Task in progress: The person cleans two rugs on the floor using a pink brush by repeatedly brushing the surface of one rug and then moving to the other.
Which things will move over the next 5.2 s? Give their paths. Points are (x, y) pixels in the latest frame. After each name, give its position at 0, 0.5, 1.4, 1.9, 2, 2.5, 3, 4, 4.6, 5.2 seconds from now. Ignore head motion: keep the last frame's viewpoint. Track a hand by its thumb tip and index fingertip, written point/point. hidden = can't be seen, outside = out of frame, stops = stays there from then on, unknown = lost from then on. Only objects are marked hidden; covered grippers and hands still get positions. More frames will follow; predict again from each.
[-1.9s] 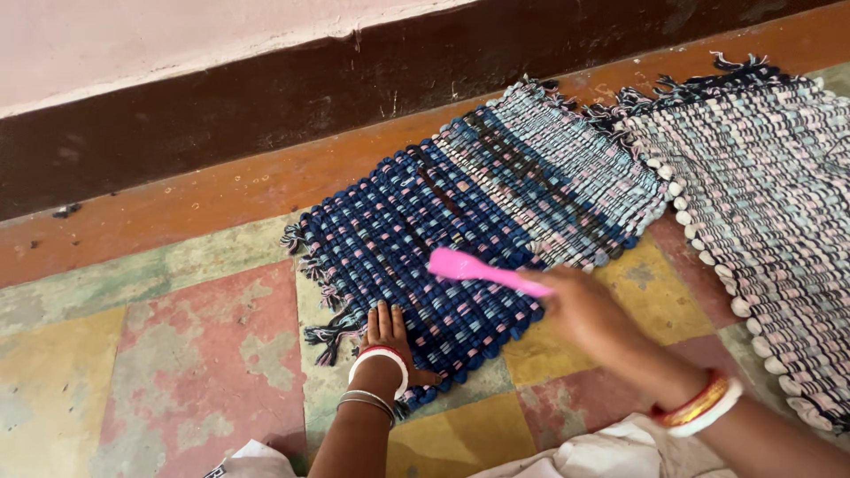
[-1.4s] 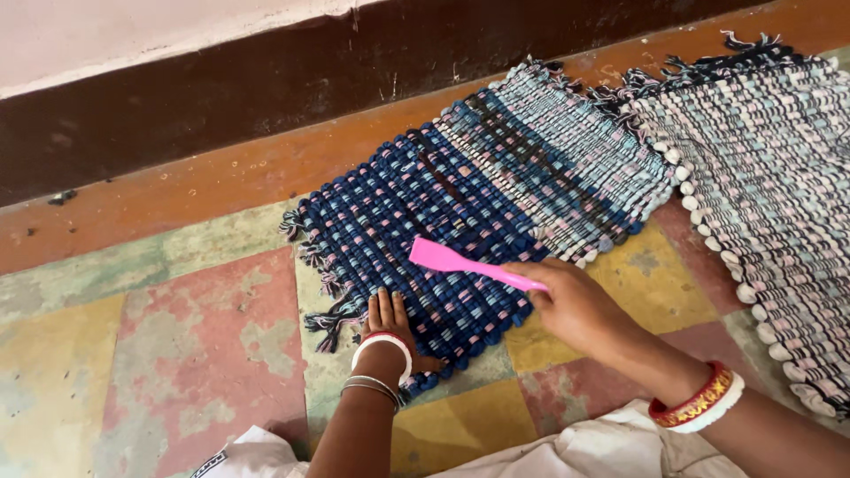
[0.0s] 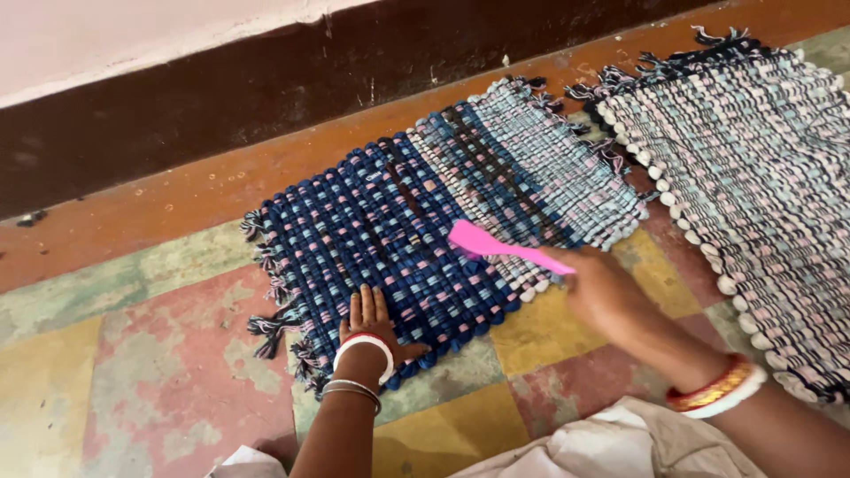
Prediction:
pink brush: (511, 250) (449, 282) (517, 236) (433, 283) (469, 262) (547, 228) (535, 233) (512, 234) (545, 223) (488, 247)
left hand: (428, 352)/(373, 287) (427, 355)/(375, 289) (426, 355)/(374, 288) (426, 357)/(373, 290) (425, 357)/(373, 291) (429, 334)/(373, 289) (454, 326)/(417, 264) (457, 326)/(416, 267) (457, 335)/(417, 276) (457, 335)/(417, 276)
right hand: (576, 287)/(542, 253) (517, 315)/(481, 280) (587, 279)/(558, 248) (501, 310)/(473, 284) (533, 291)/(508, 267) (599, 255)/(574, 230) (590, 261)/(570, 235) (581, 265)/(561, 238) (599, 247)/(578, 223) (548, 278)/(525, 246)

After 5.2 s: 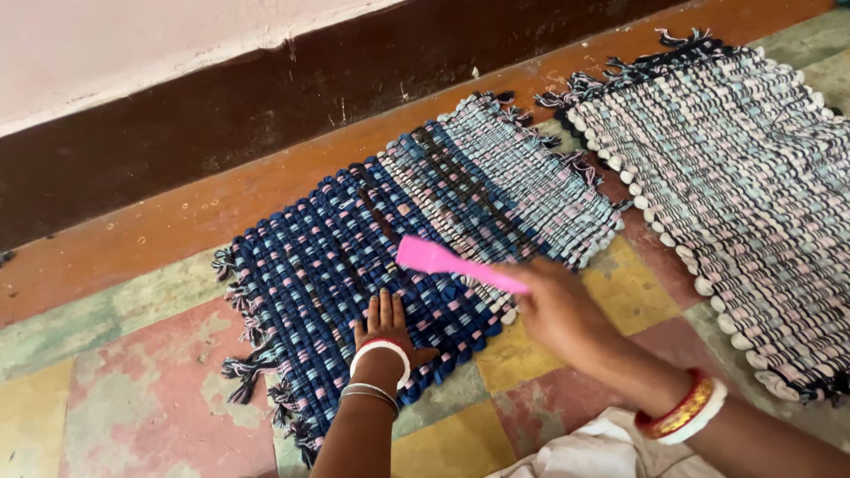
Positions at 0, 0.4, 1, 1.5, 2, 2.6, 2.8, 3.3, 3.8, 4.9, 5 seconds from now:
pink brush: (461, 266) (563, 223) (481, 260) (474, 266) (522, 234) (554, 221) (526, 238) (544, 217) (600, 215) (518, 246) (520, 243)
dark blue woven rug: (410, 259) (410, 257) (398, 262) (401, 261) (402, 262) (400, 265) (400, 265) (400, 260) (399, 262) (360, 277) (357, 277)
left hand: (438, 354)/(395, 295) (433, 351)/(390, 289) (436, 328)/(402, 274) (440, 332)/(404, 277) (439, 334)/(404, 281) (438, 334)/(403, 282) (438, 333)/(403, 282) (441, 313)/(402, 275) (456, 317)/(430, 266) (408, 326)/(374, 285) (410, 323)/(374, 281)
right hand: (523, 295)/(499, 264) (618, 252)/(597, 226) (540, 289)/(516, 258) (536, 291)/(511, 259) (576, 270)/(558, 242) (610, 252)/(589, 229) (580, 260)/(556, 235) (601, 250)/(584, 227) (657, 236)/(636, 216) (571, 272)/(550, 246) (572, 266)/(547, 240)

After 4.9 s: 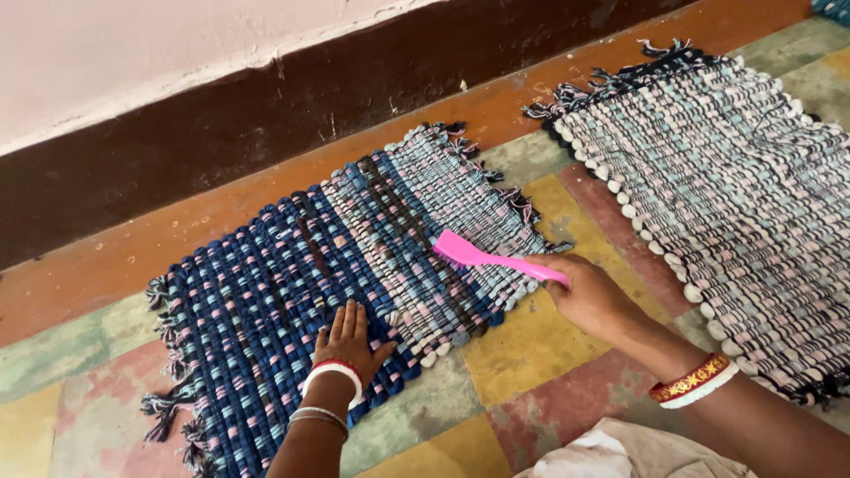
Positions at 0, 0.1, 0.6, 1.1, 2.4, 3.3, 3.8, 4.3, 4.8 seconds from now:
pink brush: (498, 260) (499, 258) (488, 256) (531, 230) (458, 262) (612, 195) (450, 277) (579, 210) (583, 200)
left hand: (393, 344)/(358, 303) (395, 340)/(358, 300) (397, 346)/(358, 298) (397, 345)/(360, 297) (398, 348)/(361, 300) (398, 350)/(361, 301) (400, 349)/(362, 302) (420, 356)/(380, 304) (425, 345)/(382, 297)
right hand: (551, 284)/(529, 259) (551, 279)/(525, 253) (550, 276)/(529, 250) (589, 255)/(570, 226) (509, 279)/(485, 255) (655, 217)/(636, 190) (505, 300)/(480, 274) (613, 237)/(613, 220) (634, 227)/(618, 201)

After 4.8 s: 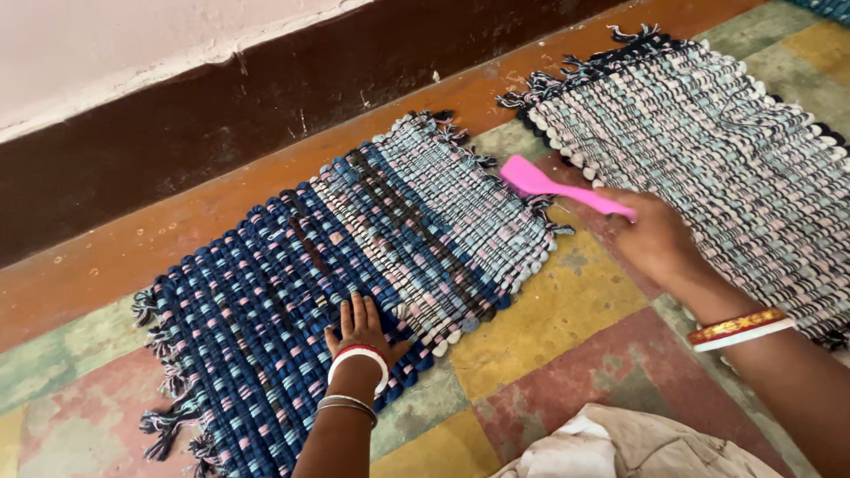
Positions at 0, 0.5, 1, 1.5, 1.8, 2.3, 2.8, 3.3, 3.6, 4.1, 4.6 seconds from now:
pink brush: (564, 191) (498, 231) (447, 249) (427, 263) (361, 298) (409, 269) (365, 302) (310, 348) (381, 288) (384, 294) (308, 339)
dark blue woven rug: (341, 296) (374, 276) (377, 272) (407, 248) (410, 244) (408, 245) stops
left hand: (410, 343)/(365, 297) (445, 316)/(409, 275) (339, 355)/(286, 324) (370, 338)/(332, 298) (341, 365)/(286, 336) (339, 375)/(291, 344) stops
right hand: (615, 217)/(599, 192) (547, 258)/(529, 230) (503, 273)/(483, 248) (481, 284)/(459, 258) (419, 314)/(392, 287) (468, 293)/(440, 268) (429, 319)/(399, 295) (375, 368)/(343, 344) (432, 311)/(408, 281) (433, 314)/(411, 293) (367, 354)/(334, 327)

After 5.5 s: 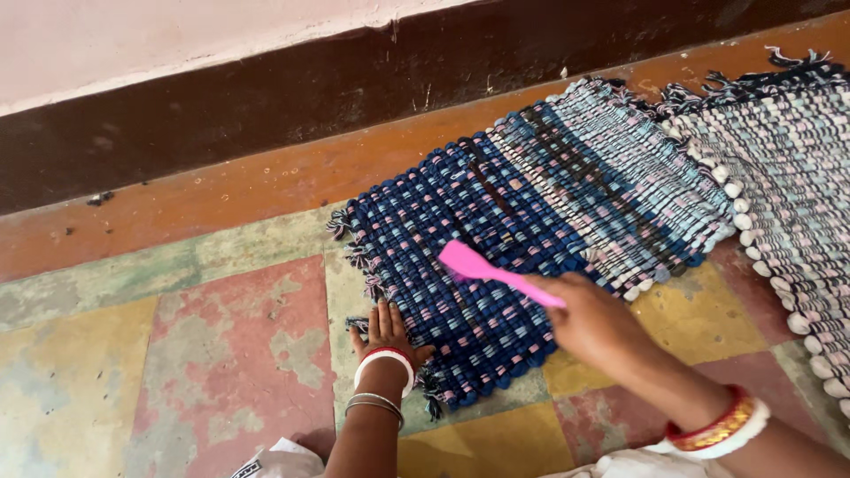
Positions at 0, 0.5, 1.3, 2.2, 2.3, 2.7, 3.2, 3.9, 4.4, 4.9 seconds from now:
pink brush: (499, 275) (427, 306) (487, 278) (523, 262) (522, 262) (487, 277) (501, 274) (505, 273) (530, 252) (539, 251)
left hand: (431, 348)/(391, 304) (430, 349)/(391, 305) (432, 347)/(393, 304) (432, 347)/(391, 300) (432, 348)/(389, 300) (457, 332)/(429, 280) (460, 335)/(428, 287) (457, 341)/(425, 278) (456, 349)/(426, 273) (486, 329)/(425, 274)
right hand: (546, 320)/(526, 289) (483, 346)/(453, 316) (537, 311)/(509, 284) (581, 292)/(557, 265) (575, 291)/(550, 260) (540, 311)/(514, 279) (562, 307)/(537, 279) (560, 303)/(535, 274) (586, 285)/(566, 261) (590, 285)/(568, 256)

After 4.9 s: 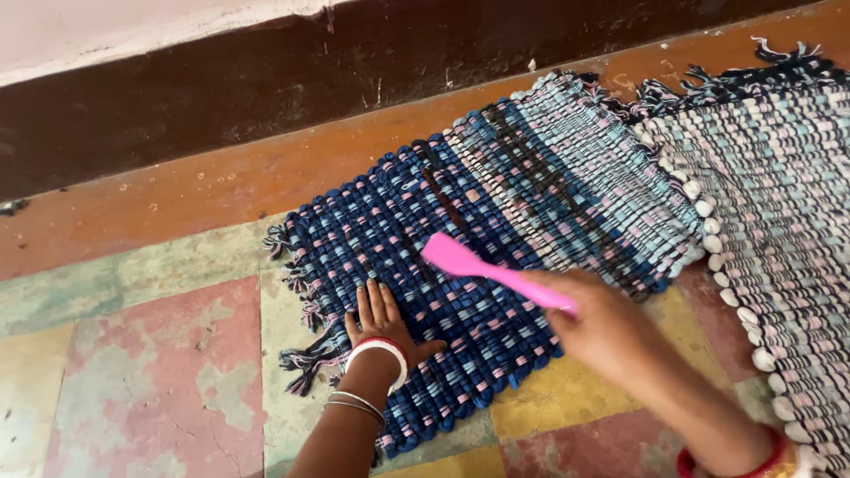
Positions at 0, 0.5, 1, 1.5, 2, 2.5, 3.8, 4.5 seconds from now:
pink brush: (494, 272) (551, 249) (532, 259) (457, 284) (504, 267) (583, 247) (534, 248) (507, 263)
left hand: (445, 348)/(381, 285) (445, 349)/(378, 286) (441, 350)/(375, 283) (442, 346)/(375, 281) (448, 331)/(386, 280) (483, 304)/(442, 260) (467, 303)/(426, 254) (467, 302)/(424, 251)
right hand: (549, 314)/(527, 278) (602, 296)/(582, 258) (576, 285)/(548, 252) (521, 321)/(493, 289) (556, 306)/(539, 278) (644, 288)/(626, 259) (587, 287)/(573, 254) (566, 298)/(543, 268)

